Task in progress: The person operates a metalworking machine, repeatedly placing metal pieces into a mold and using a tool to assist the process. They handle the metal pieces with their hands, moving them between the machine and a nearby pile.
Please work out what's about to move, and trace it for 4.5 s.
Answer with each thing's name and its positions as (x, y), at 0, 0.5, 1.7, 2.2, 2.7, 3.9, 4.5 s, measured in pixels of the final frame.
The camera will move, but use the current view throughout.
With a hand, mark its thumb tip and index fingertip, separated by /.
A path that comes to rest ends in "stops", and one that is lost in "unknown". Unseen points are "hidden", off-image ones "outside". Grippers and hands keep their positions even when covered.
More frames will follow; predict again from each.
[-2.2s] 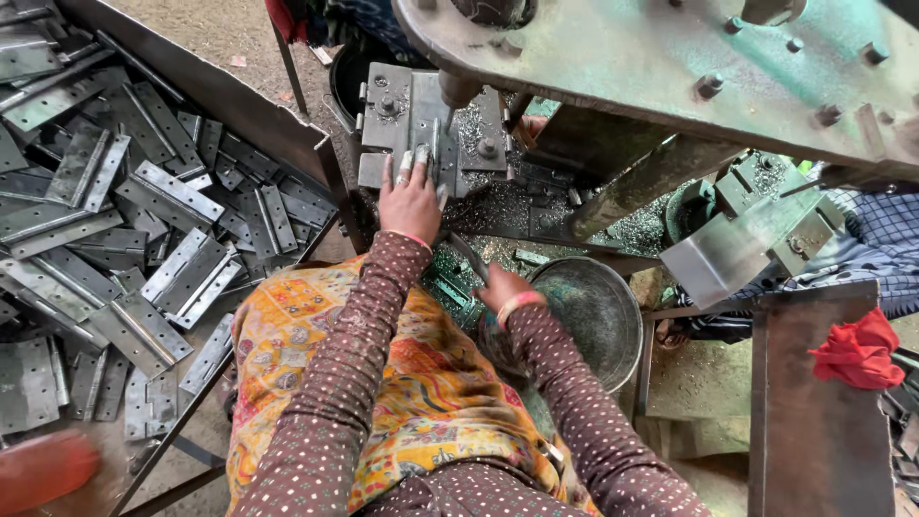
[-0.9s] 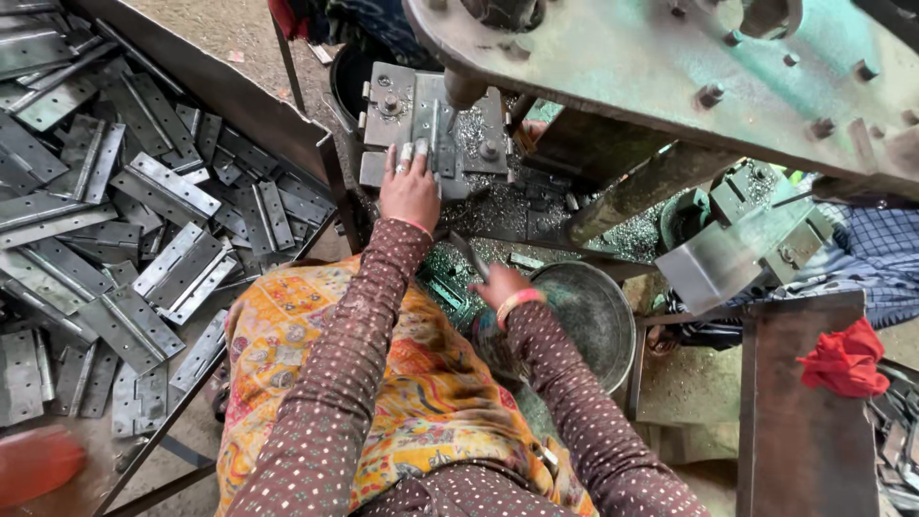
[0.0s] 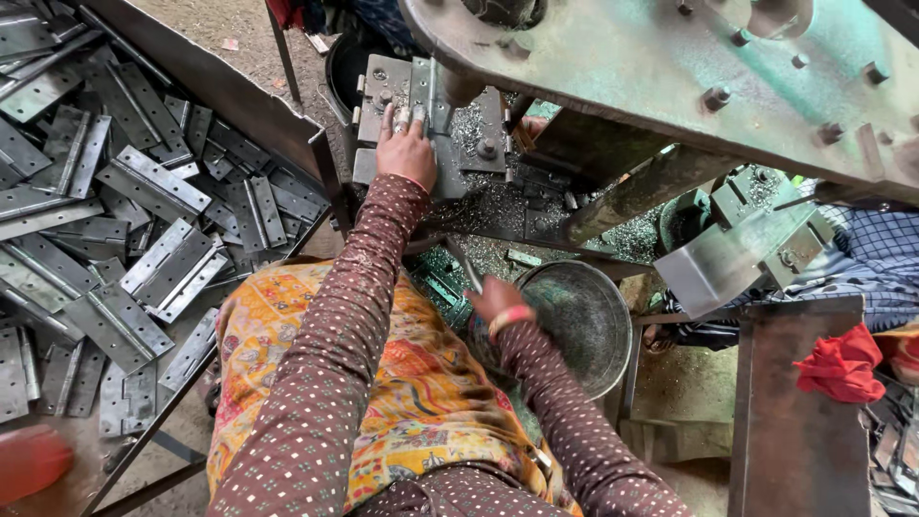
metal machine lever: (462, 260) (463, 246) (462, 237) (463, 241) (460, 241) (462, 243) (467, 248)
left hand: (432, 145)/(419, 151) (315, 192)/(309, 180) (186, 281)/(138, 249) (169, 303)/(153, 284) (180, 323)/(149, 304) (201, 300)/(161, 263) (187, 280)/(171, 295)
right hand: (465, 292)/(481, 290) (471, 282)/(493, 278) (475, 274)/(500, 274) (470, 276)/(494, 276) (467, 274)/(490, 275) (469, 277)/(491, 278) (472, 279)/(496, 279)

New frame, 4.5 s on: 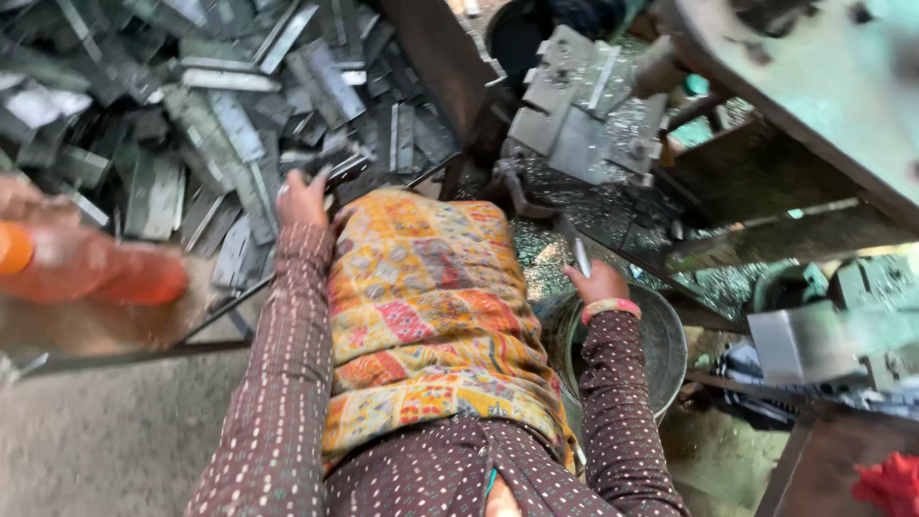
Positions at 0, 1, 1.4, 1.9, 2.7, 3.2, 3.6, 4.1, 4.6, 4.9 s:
metal machine lever: (570, 237) (566, 244) (573, 232) (573, 232) (577, 229) (575, 235) (569, 238) (572, 234) (572, 238) (556, 258)
steel hinge: (324, 161) (584, 148) (590, 161) (585, 150) (589, 151) (591, 144) (585, 140) (594, 132) stops
left hand: (325, 175)/(306, 183) (546, 185)/(570, 161) (575, 200)/(554, 184) (564, 175)/(551, 167) (570, 188)/(551, 168) (568, 182)/(555, 169) (568, 188)/(552, 172) (577, 177)/(563, 154) (568, 182)/(557, 171) (565, 181)/(554, 171)
right hand: (565, 267)/(586, 277) (562, 272)/(580, 277) (567, 260)/(584, 271) (566, 260)/(584, 266) (569, 258)/(588, 265) (573, 266)/(586, 276) (563, 269)/(581, 271) (566, 265)/(582, 273) (566, 272)/(584, 280) (553, 286)/(565, 292)

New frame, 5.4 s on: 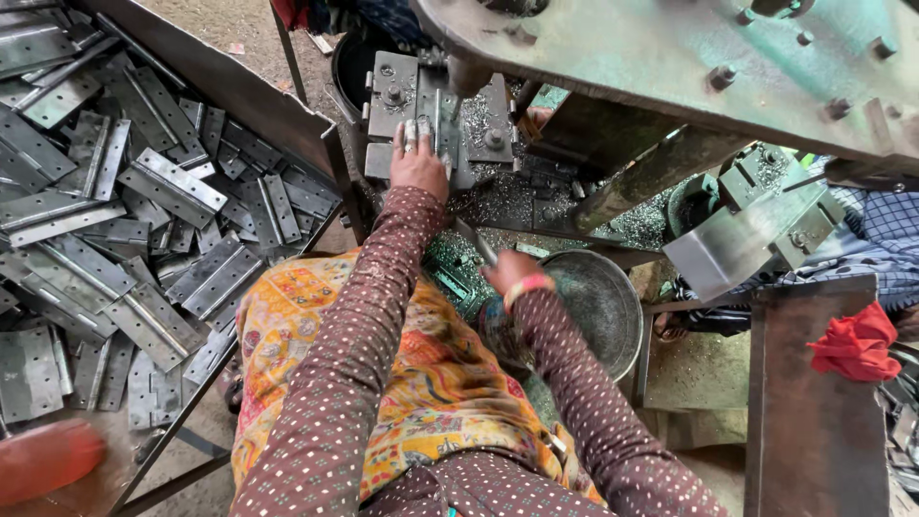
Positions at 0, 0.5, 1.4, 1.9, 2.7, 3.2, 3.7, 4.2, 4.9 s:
metal machine lever: (475, 240) (474, 234) (468, 264) (477, 233) (476, 233) (472, 236) (472, 251) (476, 238) (479, 235)
steel hinge: (437, 122) (438, 109) (434, 101) (441, 162) (421, 151) (436, 151) (416, 110) (434, 153) (444, 146)
left hand: (451, 160)/(428, 155) (444, 165)/(432, 165) (434, 141)/(432, 147) (452, 209)/(444, 187) (439, 163)/(414, 129) (446, 176)/(430, 167) (407, 164)/(400, 145) (438, 188)/(408, 183) (445, 162)/(437, 164)
right hand: (482, 273)/(498, 276) (481, 268)/(501, 266) (474, 285)/(492, 287) (491, 225)/(516, 217) (495, 226)/(520, 219) (486, 234)/(509, 228) (477, 284)/(498, 285) (479, 269)/(503, 260) (477, 269)/(505, 254)

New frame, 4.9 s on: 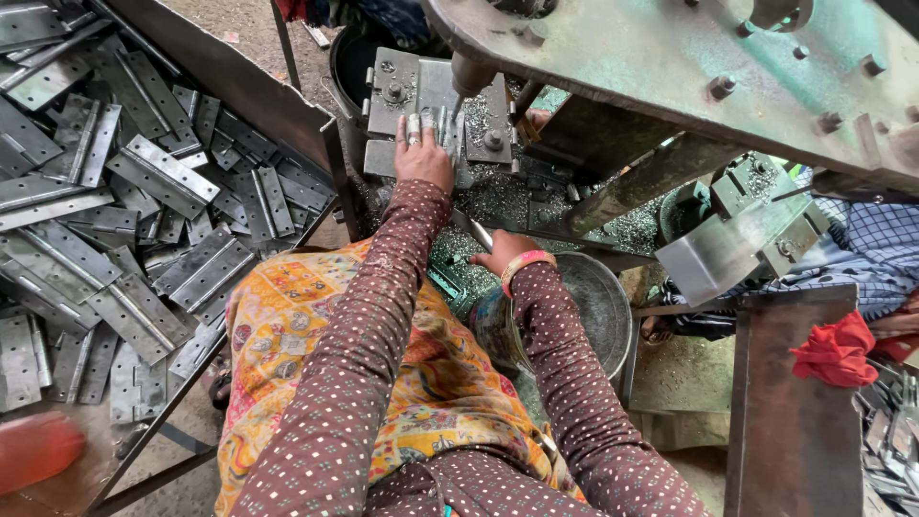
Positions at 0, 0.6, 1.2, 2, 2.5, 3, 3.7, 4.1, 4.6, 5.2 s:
metal machine lever: (474, 230) (473, 231) (470, 243) (471, 239) (464, 252) (472, 258) (458, 232) (466, 232) (469, 239) (469, 243)
steel hinge: (441, 139) (441, 129) (441, 123) (438, 108) (432, 99) (441, 83) (434, 85) stops
steel hinge: (205, 276) (205, 276) (205, 276) (205, 276) (205, 276) (205, 276) (158, 274) (148, 227) (406, 153) (437, 165)
left hand: (442, 156)/(434, 157) (448, 158)/(433, 140) (443, 152)/(429, 142) (435, 168)/(423, 157) (435, 159)/(425, 156) (437, 148)/(432, 152) (170, 277)/(155, 264) (152, 233)/(141, 210) (416, 178)/(406, 142) (450, 205)/(431, 189)
right hand: (471, 263)/(499, 250) (469, 261)/(496, 248) (473, 274)/(494, 267) (477, 273)/(497, 270) (467, 281)/(484, 280) (473, 282)/(491, 284) (471, 266)/(498, 260) (475, 266)/(500, 261) (470, 267)/(494, 264) (470, 272)/(491, 267)

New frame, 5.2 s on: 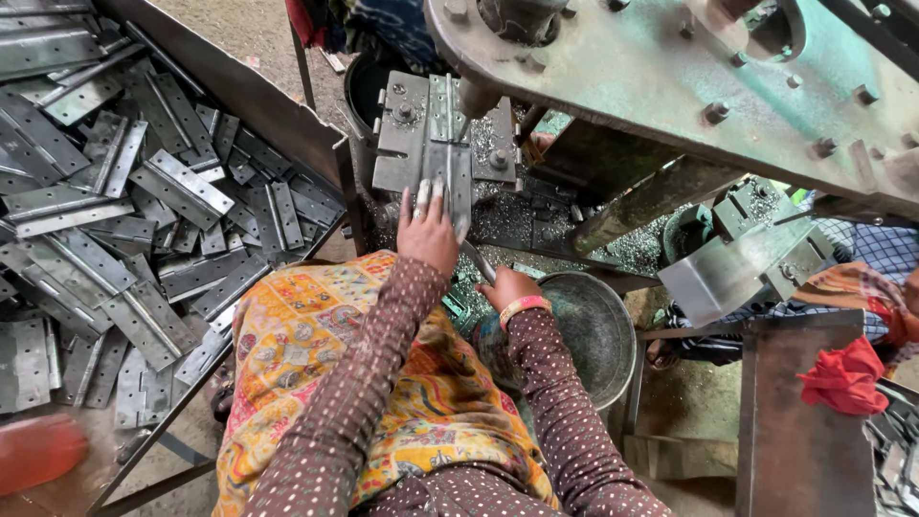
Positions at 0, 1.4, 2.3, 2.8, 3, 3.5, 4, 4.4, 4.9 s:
metal machine lever: (477, 260) (473, 259) (472, 268) (477, 250) (482, 251) (479, 247) (473, 242) (474, 273) (472, 267)
steel hinge: (447, 184) (444, 141) (447, 108) (449, 153) (456, 198) (431, 161) (449, 167) (446, 159) (445, 133)
left hand: (459, 222)/(440, 206) (454, 189)/(436, 175) (446, 163)/(434, 168) (452, 214)/(444, 210) (454, 220)/(450, 202) (446, 176)/(447, 155) (448, 196)/(439, 176) (437, 187)/(433, 169) (443, 171)/(435, 158)
right hand: (477, 288)/(499, 284) (476, 291)/(496, 291) (481, 295)/(494, 298) (488, 247)/(508, 248) (494, 243)/(515, 241) (492, 242)/(515, 238) (487, 247)/(510, 242) (470, 304)/(490, 304) (478, 294)/(492, 290)

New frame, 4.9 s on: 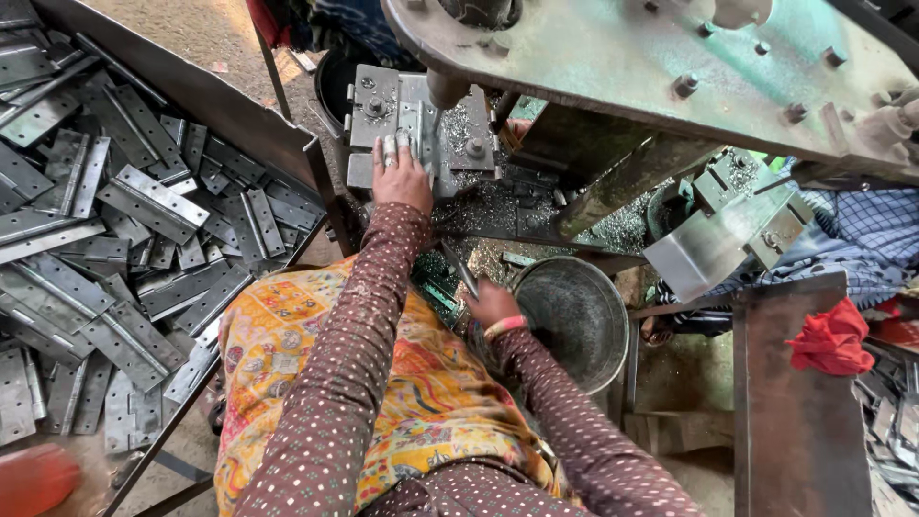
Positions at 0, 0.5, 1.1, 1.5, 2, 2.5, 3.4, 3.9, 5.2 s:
metal machine lever: (458, 267) (461, 245) (465, 248) (468, 264) (460, 245) (470, 241) (464, 250) (463, 253) (461, 266)
steel hinge: (419, 135) (421, 118) (422, 107) (419, 101) (419, 101) (419, 101) (419, 101) (419, 101) hidden
steel hinge: (214, 299) (214, 299) (214, 299) (196, 302) (175, 307) (189, 289) (392, 166) (421, 159) (423, 124)
left hand: (421, 174)/(411, 161) (425, 169)/(417, 158) (426, 163)/(417, 166) (412, 180)/(410, 166) (209, 313)/(199, 285) (212, 297)/(191, 272) (405, 188)/(373, 161) (430, 185)/(416, 174) (429, 172)/(417, 163)
right hand: (467, 293)/(480, 288) (469, 275)/(485, 267) (473, 279)/(489, 272) (467, 291)/(491, 289) (473, 277)/(498, 266) (478, 274)/(500, 264) (465, 283)/(488, 273) (467, 283)/(488, 281) (466, 297)/(484, 301)

